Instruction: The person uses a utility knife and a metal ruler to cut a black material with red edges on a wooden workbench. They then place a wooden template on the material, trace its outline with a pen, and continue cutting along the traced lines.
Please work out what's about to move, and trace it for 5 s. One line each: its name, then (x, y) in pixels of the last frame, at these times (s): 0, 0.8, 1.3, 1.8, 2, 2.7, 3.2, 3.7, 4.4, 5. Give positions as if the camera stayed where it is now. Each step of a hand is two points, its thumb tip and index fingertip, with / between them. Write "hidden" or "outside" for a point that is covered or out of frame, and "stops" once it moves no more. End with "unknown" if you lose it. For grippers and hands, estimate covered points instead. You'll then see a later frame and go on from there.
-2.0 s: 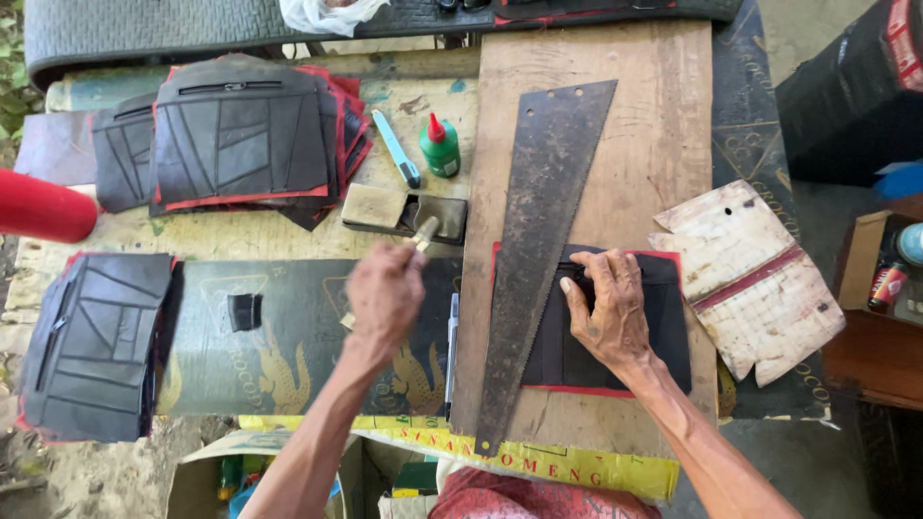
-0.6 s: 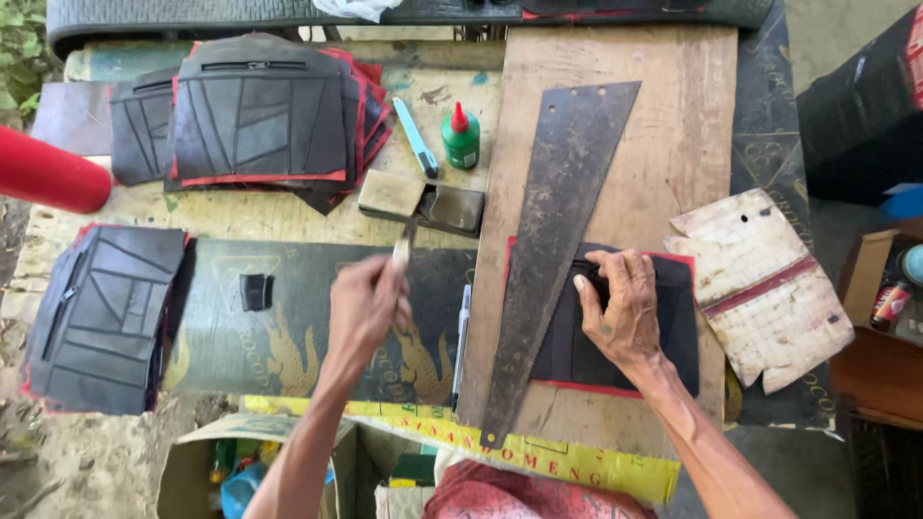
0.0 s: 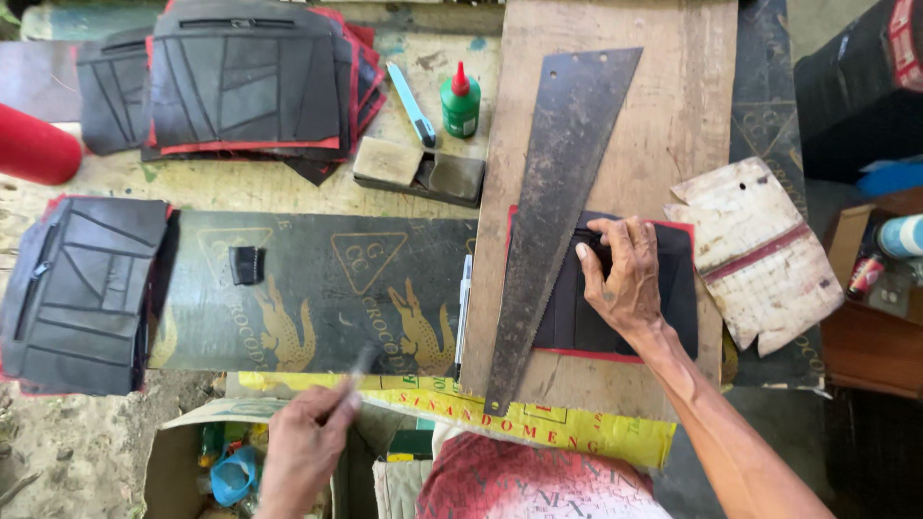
small knife with a pale handle: (346, 389) (448, 406) (446, 406) (443, 407) (446, 405) (477, 283) (502, 241) (503, 240) (504, 252) (490, 308)
tapered metal saw blade ruler: (557, 199) (550, 206) (545, 207) (540, 213) (541, 212) (545, 219) (543, 220) stops
left hand: (344, 387)/(339, 375) (486, 398)/(466, 414) (485, 396)/(468, 412) (482, 398)/(464, 417) (483, 399)/(467, 415) (478, 293)/(488, 281) (503, 244)/(505, 233) (504, 244)/(510, 240) (501, 257)/(510, 264) (489, 320)/(495, 318)
right hand: (584, 246)/(594, 226) (516, 318)/(524, 230) (514, 315)/(521, 231) (511, 320)/(522, 234) (507, 331)/(521, 233) (513, 328)/(522, 231) (508, 327)/(522, 231) (504, 328)/(520, 232) (508, 335)/(521, 229) (508, 337)/(520, 231)

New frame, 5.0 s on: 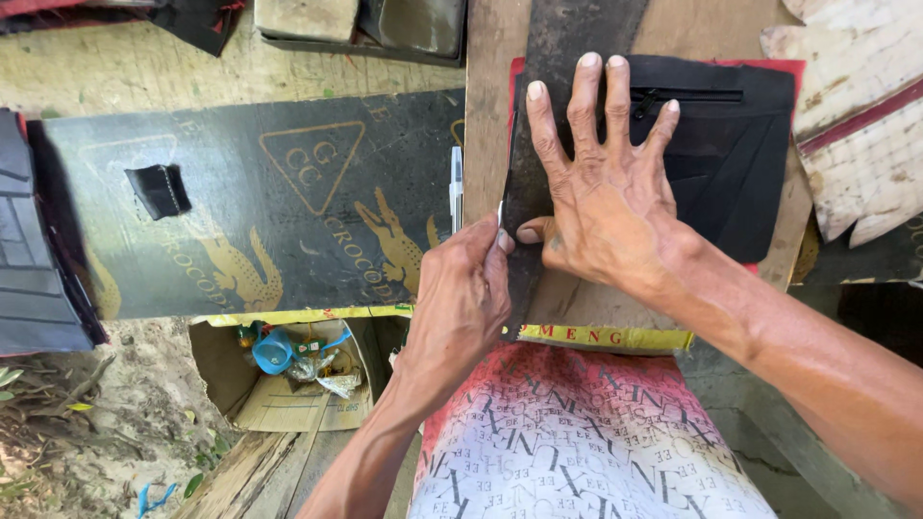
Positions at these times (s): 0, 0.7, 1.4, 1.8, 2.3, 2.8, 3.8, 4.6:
small knife with a pale handle: (499, 222) (491, 267) (494, 267) (496, 266) (490, 273) stops
left hand: (498, 242)/(507, 233) (491, 290)/(500, 263) (492, 295)/(498, 270) (492, 303)/(495, 268) (486, 306)/(491, 269) (489, 306)/(492, 270) (487, 305)/(493, 275) (492, 310)/(493, 279)

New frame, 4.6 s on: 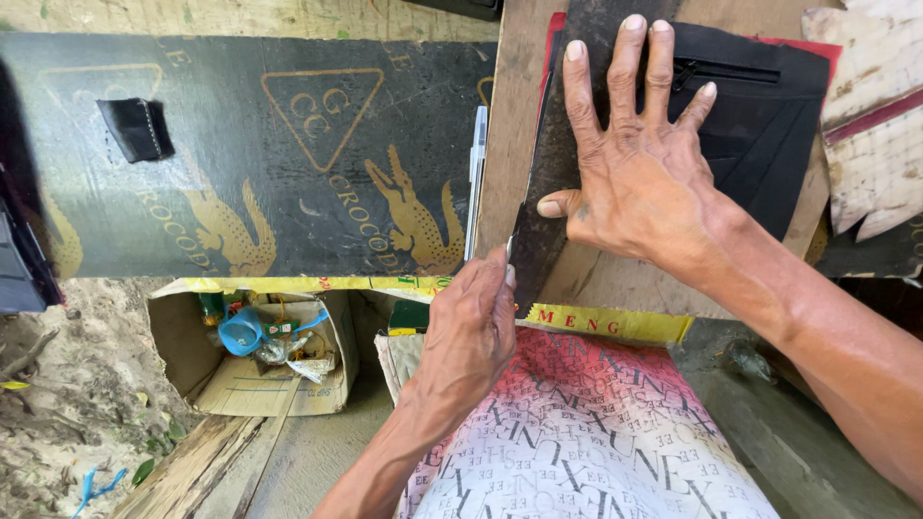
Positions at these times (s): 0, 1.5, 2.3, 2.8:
small knife with a pale handle: (509, 249) (512, 247) (546, 73) (547, 76)
tapered metal saw blade ruler: (600, 23) (605, 21) (614, 8) (616, 12)
left hand: (507, 282)/(511, 250) (505, 282)/(515, 251) (543, 97)/(547, 62) (545, 89)/(559, 62)

